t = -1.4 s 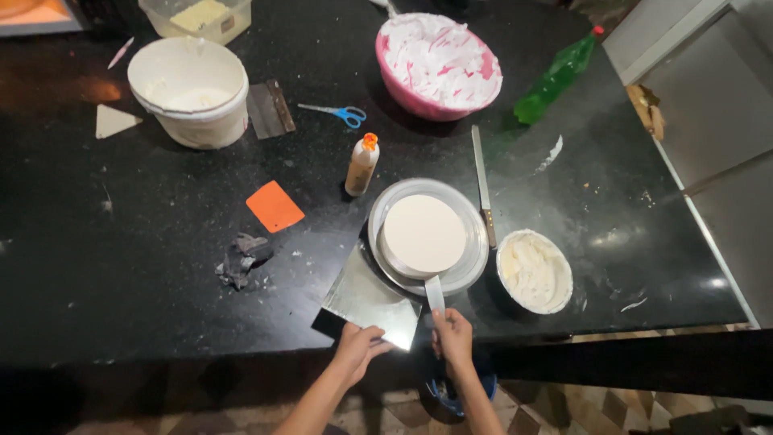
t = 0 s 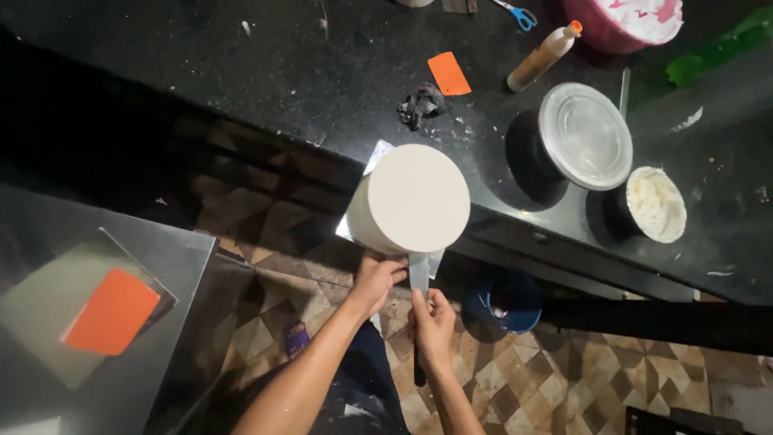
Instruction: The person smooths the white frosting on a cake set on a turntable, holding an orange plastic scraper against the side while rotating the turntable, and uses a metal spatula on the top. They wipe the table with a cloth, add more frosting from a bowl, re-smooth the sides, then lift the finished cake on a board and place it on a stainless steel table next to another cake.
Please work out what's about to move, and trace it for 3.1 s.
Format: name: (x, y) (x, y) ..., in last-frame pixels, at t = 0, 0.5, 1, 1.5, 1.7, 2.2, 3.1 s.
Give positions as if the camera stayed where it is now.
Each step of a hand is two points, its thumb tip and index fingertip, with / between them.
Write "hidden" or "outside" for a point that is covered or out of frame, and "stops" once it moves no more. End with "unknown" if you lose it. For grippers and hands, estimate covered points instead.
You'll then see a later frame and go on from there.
large round white frosted cake: (412, 202) (388, 200) (380, 198) (357, 210) (352, 215) (351, 221) (378, 263)
square silver cake board: (394, 214) (370, 218) (369, 228) (345, 235) (339, 236) (337, 236) (337, 258)
left hand: (403, 261)/(403, 244) (379, 267)/(383, 248) (341, 267)/(347, 244) (309, 272)/(320, 249) (303, 273)/(313, 247) (299, 275)/(310, 245) (332, 322)/(330, 294)
right hand: (417, 292)/(416, 300) (409, 293)/(410, 300) (417, 291)/(420, 301) (412, 295)/(417, 304) (410, 297)/(415, 304) (412, 298)/(417, 304) (443, 288)/(437, 276)

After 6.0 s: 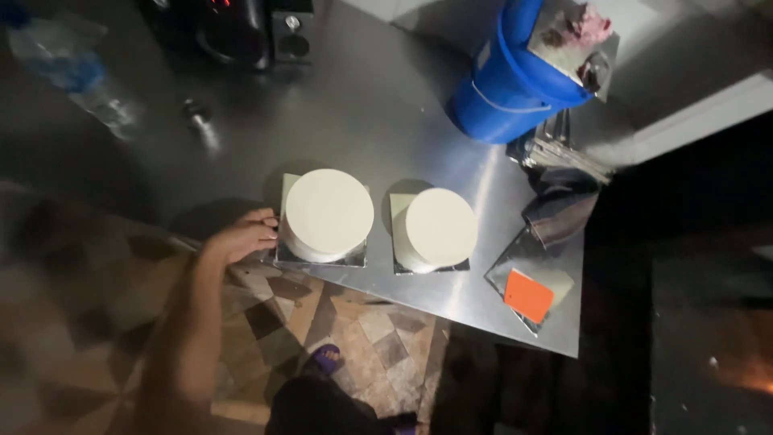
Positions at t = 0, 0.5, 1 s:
large round white frosted cake: (327, 215) (280, 214) hidden
square silver cake board: (322, 222) (282, 226) hidden
left hand: (273, 234)/(278, 217) (251, 321)/(250, 315) outside

